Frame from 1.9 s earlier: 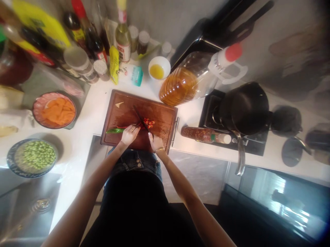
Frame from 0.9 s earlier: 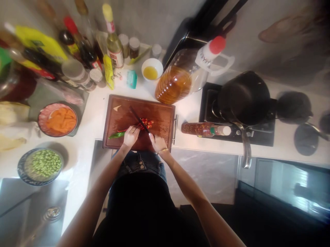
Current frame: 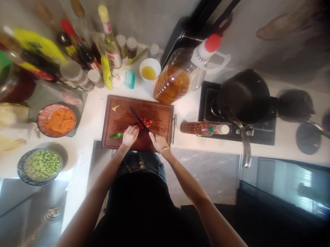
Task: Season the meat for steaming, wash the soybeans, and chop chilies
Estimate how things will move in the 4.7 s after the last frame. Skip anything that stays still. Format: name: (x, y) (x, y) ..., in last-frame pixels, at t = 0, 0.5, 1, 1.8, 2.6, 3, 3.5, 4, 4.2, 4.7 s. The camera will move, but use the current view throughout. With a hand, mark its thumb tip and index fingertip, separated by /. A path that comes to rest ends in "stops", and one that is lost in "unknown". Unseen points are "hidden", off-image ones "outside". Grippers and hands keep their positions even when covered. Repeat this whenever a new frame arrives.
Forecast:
green chili pepper: (116, 136) (116, 136) (116, 136) (116, 136) (116, 136) (124, 136) (109, 121) (118, 103) stops
bunch of red chilies: (139, 126) (139, 125) (139, 127) (138, 126) (138, 126) (131, 129) (131, 129) (131, 129) (132, 128) (138, 128)
left hand: (138, 130)/(139, 129) (138, 130)/(140, 129) (137, 131)/(137, 129) (136, 130)/(137, 130) (136, 130)/(137, 129) (120, 139)/(121, 134) (107, 126)/(101, 120) (117, 108)/(115, 103) (129, 127)/(125, 123) (136, 131)/(137, 129)

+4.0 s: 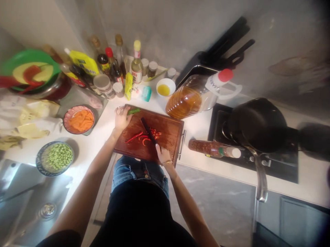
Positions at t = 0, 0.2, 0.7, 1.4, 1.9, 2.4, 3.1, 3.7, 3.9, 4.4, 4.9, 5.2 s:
black cleaver: (148, 132) (151, 133) (150, 134) (149, 132) (148, 136) (151, 131) (147, 139) (148, 134) (147, 138) (148, 134) (149, 130) (148, 133)
bunch of red chilies: (139, 137) (141, 136) (146, 137) (146, 137) (146, 138) stops
left hand: (132, 116)/(131, 111) (140, 135)/(137, 130) (145, 139)/(146, 138) (145, 139)/(146, 139) (144, 140)/(142, 138) (147, 140)/(145, 136) (144, 140)/(144, 140) (144, 140)/(144, 140) (144, 140)/(145, 140) (144, 140)/(144, 140) (145, 139)/(145, 140) (145, 141)/(143, 137)
right hand: (157, 145)/(156, 145) (158, 147)/(158, 146) (157, 148)/(157, 148) (155, 145)/(156, 149) (155, 148)/(156, 153) (157, 146)/(157, 149) (150, 146)/(152, 150) (154, 148)/(155, 153) (152, 146)/(153, 151) (154, 149)/(155, 154) (154, 144)/(153, 148) (154, 148)/(156, 151)

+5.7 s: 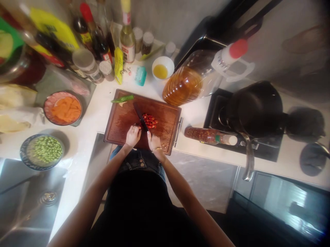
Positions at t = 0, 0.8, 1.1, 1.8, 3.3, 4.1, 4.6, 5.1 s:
bunch of red chilies: (140, 126) (141, 126) (141, 127) (139, 127) (149, 121) stops
left hand: (140, 130)/(141, 130) (140, 130)/(141, 130) (141, 132)/(139, 129) (139, 130)/(138, 129) (136, 129)/(136, 129) (134, 129)/(134, 128) (125, 116)/(125, 112) (121, 99)/(121, 92)
right hand: (148, 132)/(148, 136) (147, 134)/(147, 137) (150, 136)/(151, 138) (149, 134)/(148, 138) (148, 135)/(149, 137) (148, 139)/(149, 142) (150, 139)/(149, 142) (151, 138)/(149, 142)

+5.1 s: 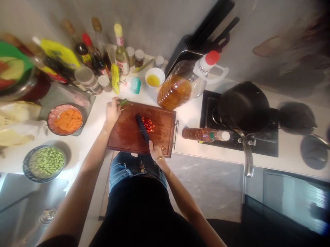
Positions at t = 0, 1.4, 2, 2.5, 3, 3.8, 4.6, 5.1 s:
black cleaver: (142, 128) (141, 131) (135, 123) (139, 131) (138, 127) (140, 129) (140, 126) (139, 130)
green chili pepper: (122, 103) (135, 130) (136, 130) (136, 131) stops
left hand: (119, 107)/(119, 101) (133, 134)/(132, 133) (134, 134)/(134, 134) (134, 134)/(135, 133) (132, 138)/(132, 135) (132, 133)/(133, 132) (134, 136)/(130, 130) (132, 136)/(132, 133)
right hand: (149, 142)/(149, 146) (146, 141)/(147, 146) (142, 137)/(144, 140) (144, 141)/(146, 146) (146, 142)/(147, 145) (144, 141)/(147, 145) (146, 141)/(147, 144) (144, 142)/(147, 147)

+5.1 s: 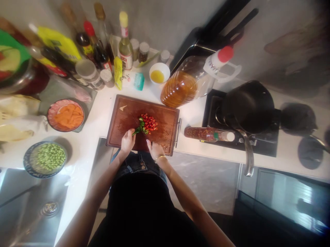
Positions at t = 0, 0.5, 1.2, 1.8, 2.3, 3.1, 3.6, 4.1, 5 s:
black cleaver: (142, 128) (140, 124) (141, 123) (138, 124) (137, 130) (134, 127) (140, 124) (135, 175) outside
green chili pepper: (137, 130) (135, 130) (136, 129) (137, 129) (135, 131) (134, 131) (128, 132) (121, 197) hidden
left hand: (134, 134)/(134, 131) (134, 133)/(132, 128) (132, 133)/(133, 129) (133, 133)/(135, 131) (133, 134)/(133, 131) (132, 133)/(134, 131) (128, 133)/(122, 130) (122, 208)/(107, 198) outside

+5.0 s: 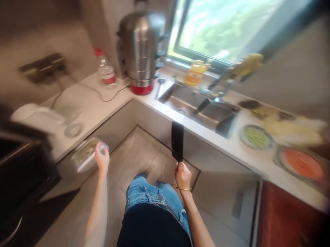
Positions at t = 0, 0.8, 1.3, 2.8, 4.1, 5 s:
black cleaver: (177, 142) outside outside outside outside outside
left hand: (106, 148)/(101, 142) outside outside (323, 191)/(319, 184) outside outside
right hand: (181, 162)/(176, 171) outside outside outside outside outside

